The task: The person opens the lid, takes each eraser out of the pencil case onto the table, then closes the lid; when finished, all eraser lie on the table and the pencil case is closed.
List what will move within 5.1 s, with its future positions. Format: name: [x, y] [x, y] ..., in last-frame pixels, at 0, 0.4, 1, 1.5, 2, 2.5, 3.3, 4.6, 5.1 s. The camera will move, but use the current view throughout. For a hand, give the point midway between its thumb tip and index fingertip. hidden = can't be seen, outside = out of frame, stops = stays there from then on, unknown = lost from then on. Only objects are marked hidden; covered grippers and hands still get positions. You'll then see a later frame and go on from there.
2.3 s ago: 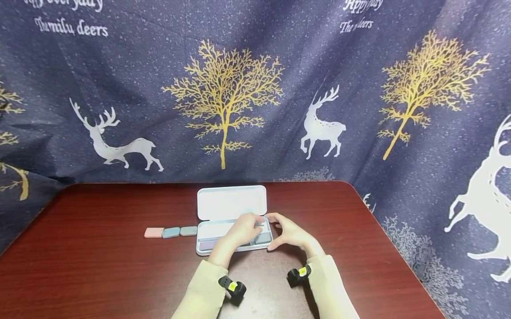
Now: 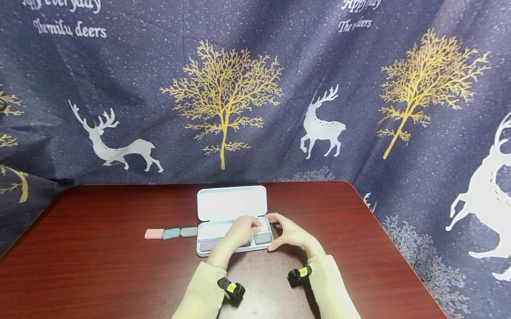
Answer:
white eraser: [261, 226] [261, 226] [258, 220] [243, 221] [224, 223] [198, 223] [156, 226] [136, 235] [138, 233]
left hand: [259, 229] [259, 229] [256, 223] [240, 225] [219, 227] [197, 225] [153, 228] [133, 236] [134, 232]

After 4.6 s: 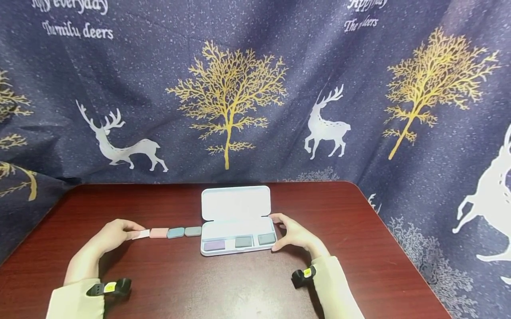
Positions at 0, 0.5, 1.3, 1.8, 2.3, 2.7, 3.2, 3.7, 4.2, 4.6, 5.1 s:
left hand: [138, 234] [139, 230] [139, 227] [162, 223] [192, 227] [204, 235] [211, 242] [211, 247] [213, 248] stops

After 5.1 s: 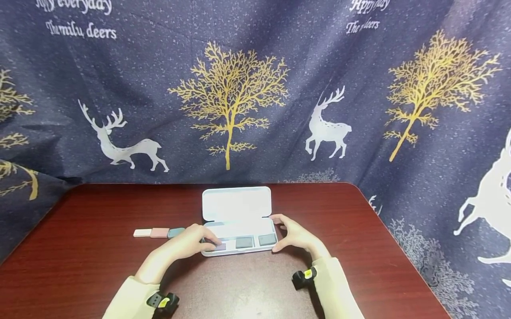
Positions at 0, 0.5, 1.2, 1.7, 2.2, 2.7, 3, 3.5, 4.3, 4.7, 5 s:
purple eraser: [217, 246] [217, 247] [217, 246] [207, 236] [187, 239] [190, 243] stops
left hand: [217, 248] [216, 248] [216, 247] [206, 235] [187, 238] [189, 243] [190, 243] [191, 242] [191, 240] stops

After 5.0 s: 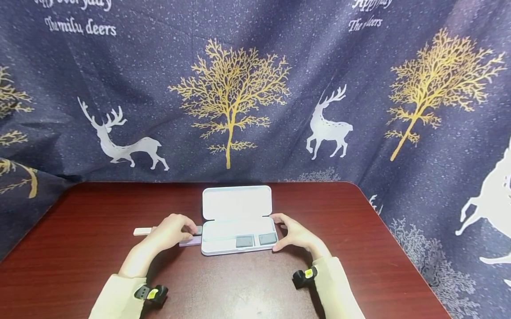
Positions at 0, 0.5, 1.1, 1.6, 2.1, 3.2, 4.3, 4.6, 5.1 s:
left hand: [193, 236] [207, 235] [222, 238] [240, 241] [244, 244] stops

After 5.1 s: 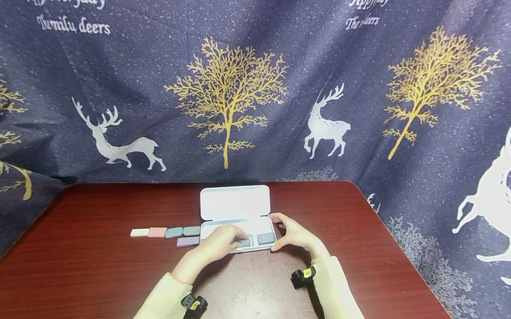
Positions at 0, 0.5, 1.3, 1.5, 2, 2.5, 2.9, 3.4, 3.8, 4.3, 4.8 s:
gray-green eraser: [244, 242] [244, 242] [245, 242] [245, 242] [227, 238] [202, 233] [181, 234] [166, 243] stops
left hand: [243, 242] [242, 243] [242, 243] [242, 242] [226, 237] [200, 233] [179, 234] [163, 240] stops

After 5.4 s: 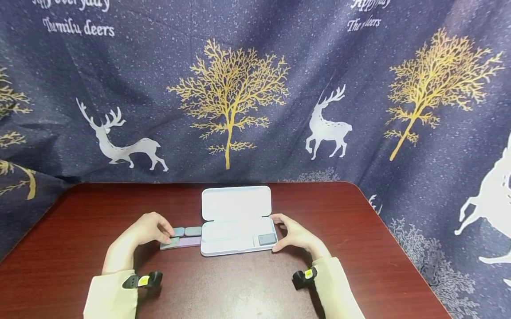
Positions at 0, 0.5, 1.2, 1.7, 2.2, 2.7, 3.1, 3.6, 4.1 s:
left hand: [168, 240] [194, 228] [244, 235] [264, 237] [266, 243] stops

